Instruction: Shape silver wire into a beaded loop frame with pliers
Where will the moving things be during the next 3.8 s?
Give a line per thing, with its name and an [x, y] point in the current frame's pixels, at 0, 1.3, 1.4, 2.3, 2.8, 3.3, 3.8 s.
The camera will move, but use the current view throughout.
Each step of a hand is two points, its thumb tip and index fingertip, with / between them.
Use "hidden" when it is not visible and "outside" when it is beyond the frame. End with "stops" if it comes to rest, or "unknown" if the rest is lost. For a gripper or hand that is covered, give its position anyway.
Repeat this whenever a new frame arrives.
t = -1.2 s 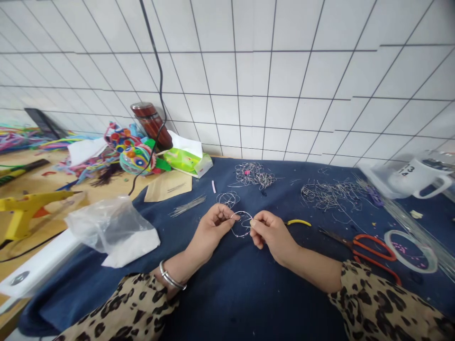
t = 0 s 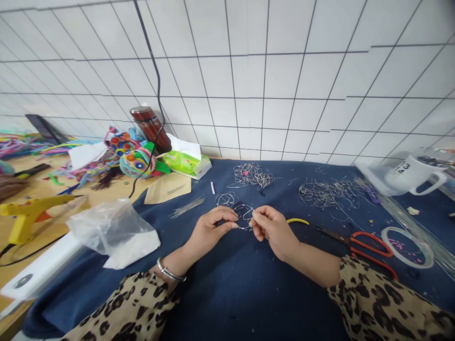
left hand: [237, 224]/[238, 222] [242, 230]/[242, 211] [240, 229]/[242, 212] [233, 219]/[235, 211] stops
right hand: [257, 214]/[257, 217] [250, 219]/[252, 220] [250, 219]/[253, 219] [251, 221]/[252, 212] [245, 224]/[251, 215] [245, 224]/[249, 218] [247, 221]/[246, 223]

